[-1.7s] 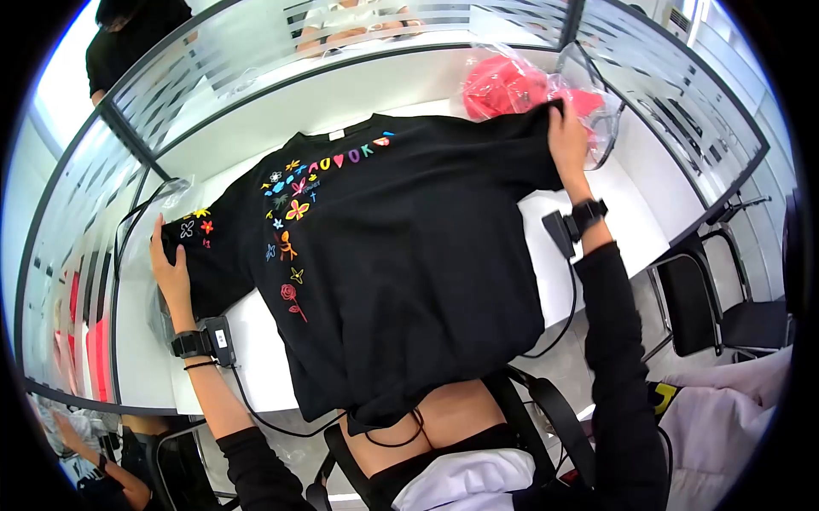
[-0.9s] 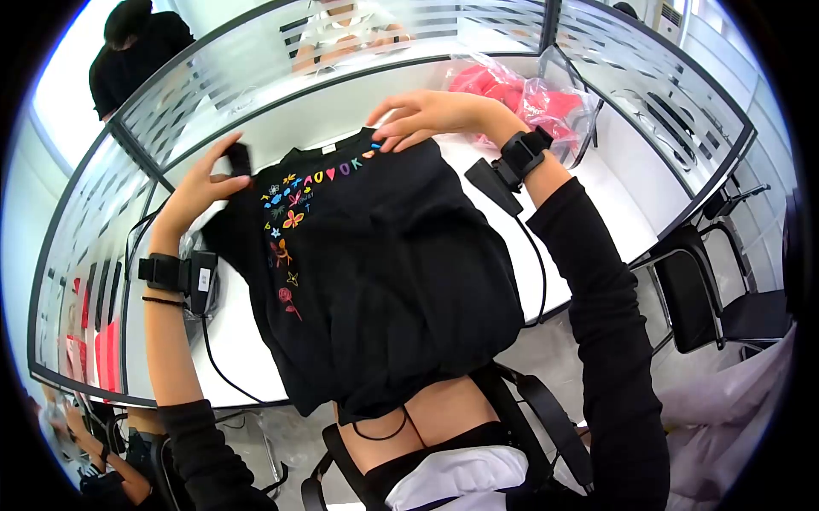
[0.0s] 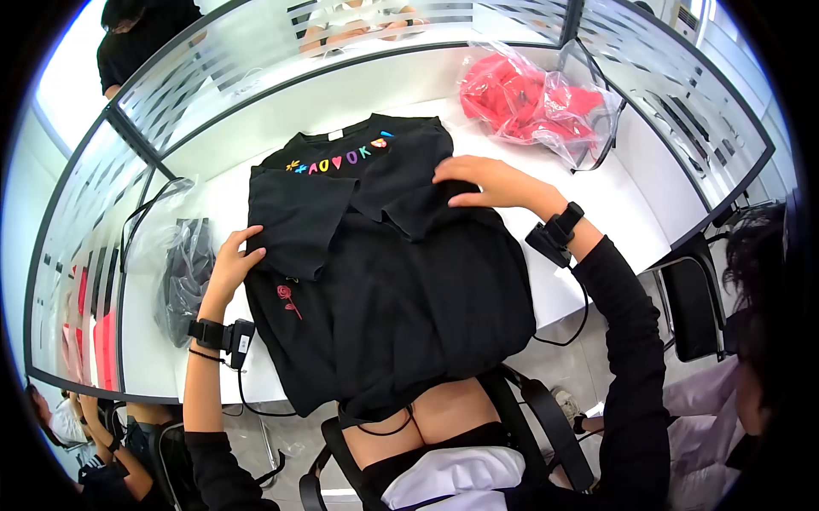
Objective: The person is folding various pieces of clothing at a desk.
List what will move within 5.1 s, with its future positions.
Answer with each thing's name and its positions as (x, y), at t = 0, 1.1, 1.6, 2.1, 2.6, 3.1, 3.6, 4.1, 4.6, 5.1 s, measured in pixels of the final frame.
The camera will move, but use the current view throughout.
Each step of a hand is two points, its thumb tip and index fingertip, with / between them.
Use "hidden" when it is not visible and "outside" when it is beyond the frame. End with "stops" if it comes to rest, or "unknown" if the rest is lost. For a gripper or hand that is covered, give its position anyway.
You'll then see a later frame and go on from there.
black embroidered T-shirt: (381, 266) (402, 274) (403, 275) (403, 275) (385, 260) (372, 260) (359, 215) (394, 273) (386, 276) (391, 288)
left hand: (264, 252)/(261, 228) (257, 385)/(245, 334) (245, 380)/(250, 372) (234, 281)/(244, 263) (250, 191)/(252, 174) (272, 171)/(271, 144) (236, 109)/(231, 95) (202, 221)/(198, 211) (292, 393)/(295, 376) (281, 413)/(291, 402)
right hand: (455, 206)/(441, 180) (518, 215)/(500, 191) (543, 220)/(530, 213) (542, 202)/(531, 196) (433, 116)/(435, 121) (398, 126)/(394, 111) (392, 58)/(389, 47) (461, 136)/(445, 117) (502, 315)/(499, 309) (518, 344)/(513, 331)

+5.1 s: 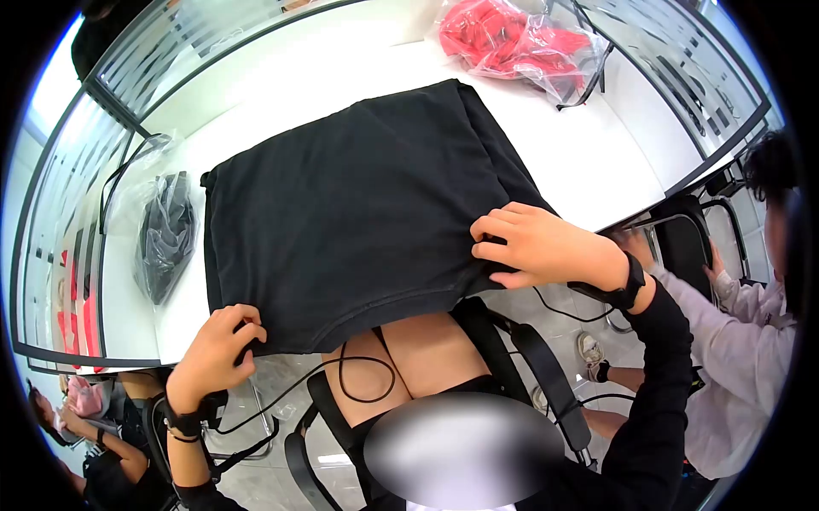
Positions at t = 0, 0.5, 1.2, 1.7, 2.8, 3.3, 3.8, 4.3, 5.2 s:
black embroidered T-shirt: (365, 220) (383, 219) (372, 210) (363, 205) (425, 172) (422, 173) (435, 175) (420, 175) (380, 167)
left hand: (248, 355)/(257, 341) (242, 237)/(240, 192) (215, 169)/(208, 178) (212, 217)/(209, 184) (486, 124)/(484, 101) (327, 119)/(310, 104) (338, 86)/(334, 85) (303, 130)/(289, 135) (296, 189)/(283, 187)
right hand: (500, 272)/(493, 256) (483, 167)/(465, 129) (436, 86)/(444, 71) (472, 111)/(470, 98) (528, 141)/(519, 131) (475, 142)/(501, 143) (517, 132)/(521, 129) (516, 106)/(513, 97) (445, 119)/(444, 86)

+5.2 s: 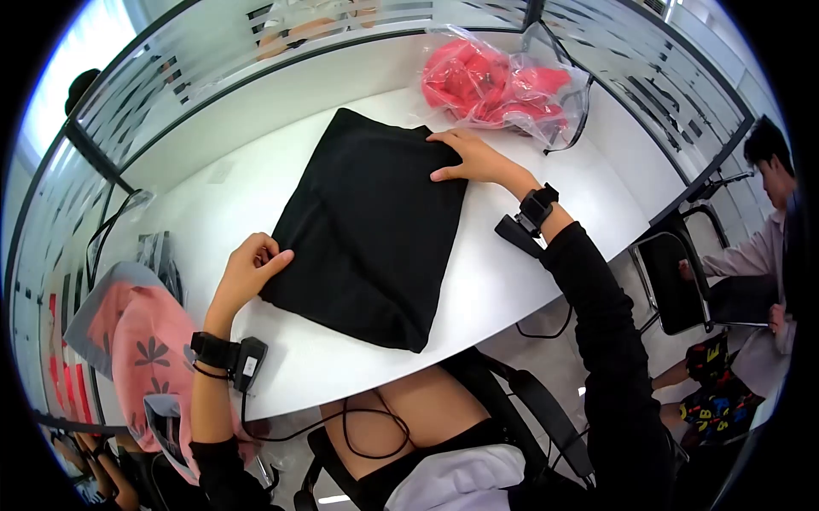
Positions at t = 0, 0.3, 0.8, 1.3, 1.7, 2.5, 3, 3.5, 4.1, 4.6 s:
black embroidered T-shirt: (369, 227) (371, 226) (370, 226) (368, 238) (362, 224) (356, 241) (359, 271) stops
left hand: (287, 260)/(273, 258) (283, 274)/(269, 269) (259, 267)/(246, 264) (249, 244)/(255, 240) (258, 233)/(265, 226) (293, 239)/(287, 222) (267, 245)/(251, 270) (287, 263)/(288, 232) (269, 260)/(277, 259) (256, 274)/(242, 293)
right hand: (434, 177)/(430, 141) (444, 160)/(442, 137) (448, 160)/(442, 140) (463, 151)/(483, 148) (433, 188)/(450, 198) (397, 206)/(388, 190) (424, 209)/(428, 213) (419, 201)/(417, 192) (442, 200)/(411, 210) (434, 192)/(414, 208)

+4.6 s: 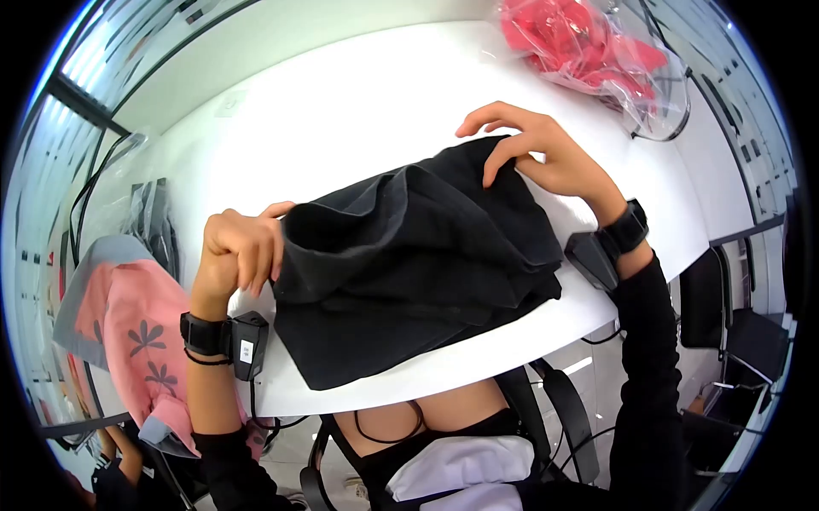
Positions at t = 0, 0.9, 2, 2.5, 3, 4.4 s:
pink and gray floral cloth: (134, 335) (134, 335) (156, 390) (79, 311) (106, 288) (106, 288)
left hand: (264, 259)/(244, 287) (343, 285)/(362, 228) (86, 328)/(83, 312) unknown
right hand: (524, 161)/(497, 180) (513, 193)/(478, 179) (482, 202)/(465, 197) (484, 198)/(468, 198) (486, 203)/(469, 201) (497, 194)/(479, 196)

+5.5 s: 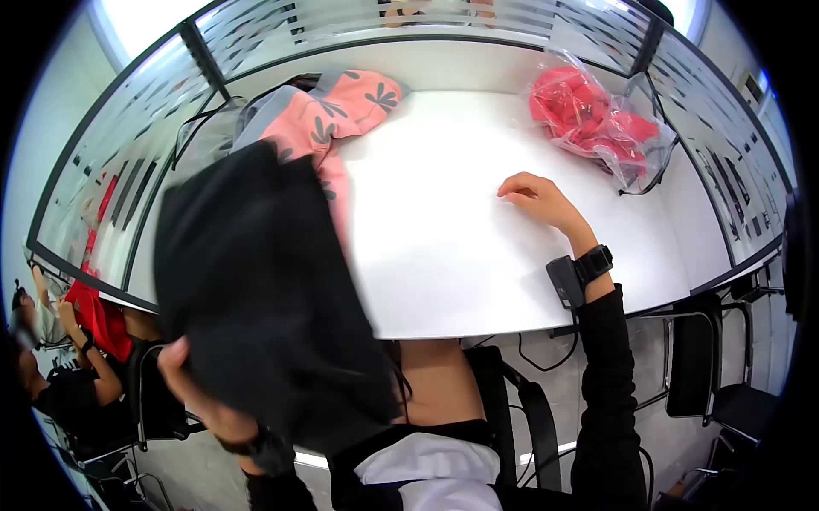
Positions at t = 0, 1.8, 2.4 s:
pink and gray floral cloth: (314, 128) (361, 139) (412, 141)
left hand: (223, 361)/(180, 343) (409, 165)/(399, 149) (379, 163)/(384, 129)
right hand: (511, 198)/(504, 195) (469, 163)/(459, 167) (519, 151)/(515, 147)

